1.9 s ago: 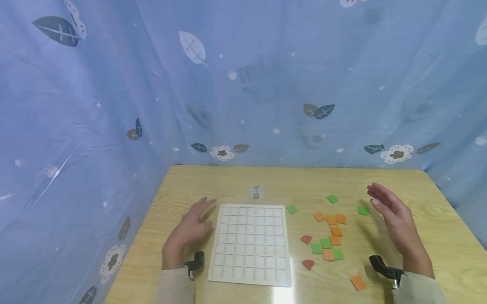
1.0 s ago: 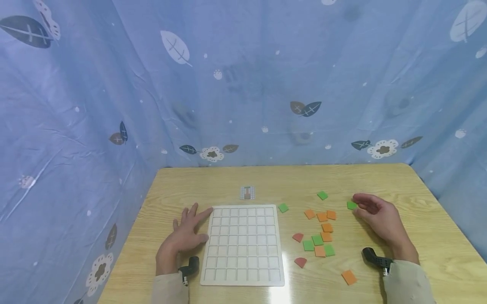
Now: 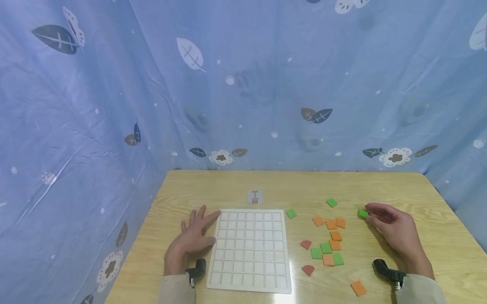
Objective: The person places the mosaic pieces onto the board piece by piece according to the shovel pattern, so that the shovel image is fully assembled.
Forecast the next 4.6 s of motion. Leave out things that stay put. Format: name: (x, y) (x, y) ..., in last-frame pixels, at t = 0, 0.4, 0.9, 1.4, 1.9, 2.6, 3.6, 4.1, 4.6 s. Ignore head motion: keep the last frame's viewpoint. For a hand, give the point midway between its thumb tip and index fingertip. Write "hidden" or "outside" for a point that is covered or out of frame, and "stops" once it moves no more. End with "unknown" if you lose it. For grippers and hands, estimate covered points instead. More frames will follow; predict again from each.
green square mosaic tile: (364, 214) (360, 207) (333, 198) (294, 195) (267, 197) (245, 206) (241, 215) stops
right hand: (370, 212) (367, 206) (340, 198) (300, 196) (271, 196) (248, 205) (242, 215) (245, 215) (266, 225)

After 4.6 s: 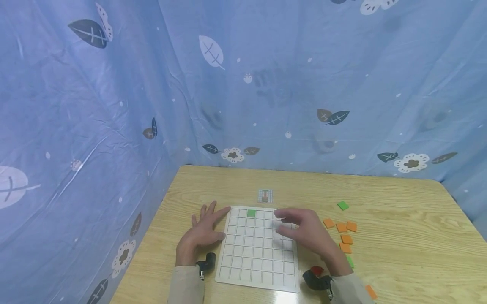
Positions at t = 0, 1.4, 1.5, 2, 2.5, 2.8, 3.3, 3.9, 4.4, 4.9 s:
green square mosaic tile: (350, 262) (350, 262) (350, 262) (348, 262) (347, 263) (350, 257) (329, 232) (294, 209) (275, 202) (265, 208)
right hand: (277, 224) (348, 261) (350, 263) (350, 265) (351, 267) (354, 259) (336, 234) (300, 209) (280, 202) (268, 208)

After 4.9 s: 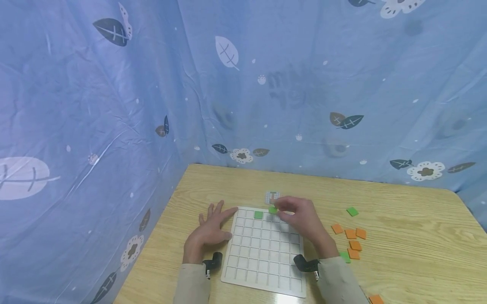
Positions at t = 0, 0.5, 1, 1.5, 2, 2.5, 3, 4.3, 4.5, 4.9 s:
right hand: (276, 210) (270, 215) (270, 216) (270, 215) (269, 216) (277, 215) (302, 220) (313, 220) (313, 219) (316, 217)

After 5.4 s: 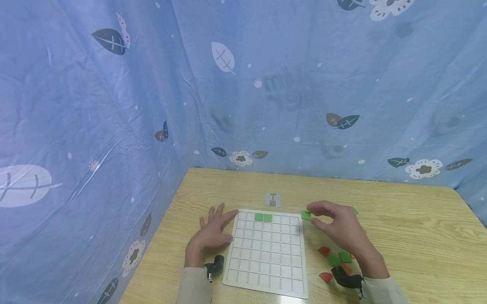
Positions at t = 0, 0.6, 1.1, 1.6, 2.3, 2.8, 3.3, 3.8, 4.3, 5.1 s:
green square mosaic tile: (306, 215) (297, 210) (287, 207) (280, 207) (277, 215) stops
right hand: (311, 216) (302, 210) (291, 207) (284, 207) (280, 215) (281, 217) (280, 218) (280, 218) (282, 219) (328, 245)

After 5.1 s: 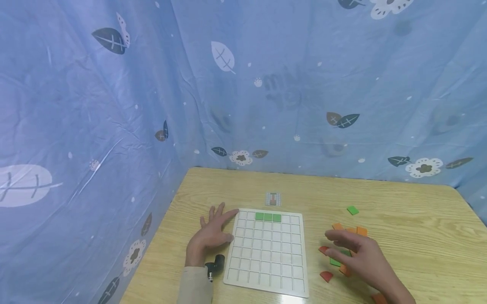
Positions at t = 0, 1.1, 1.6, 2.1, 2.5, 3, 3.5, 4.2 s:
orange square mosaic tile: (379, 299) (379, 299) (379, 299) (380, 300) (380, 298) (376, 291) (352, 246) (310, 219)
right hand: (328, 245) (376, 289) outside (390, 303) (389, 303) (380, 294) (357, 248) (315, 220)

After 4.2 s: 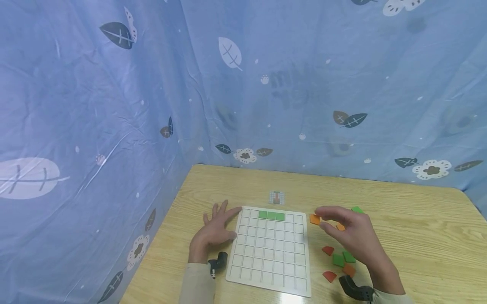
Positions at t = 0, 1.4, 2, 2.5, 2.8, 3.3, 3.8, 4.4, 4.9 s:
orange square mosaic tile: (315, 219) (276, 219) (272, 223) stops
right hand: (320, 220) (279, 220) (275, 224) (273, 225) (272, 226) (273, 225) (290, 231) (331, 239) (365, 241)

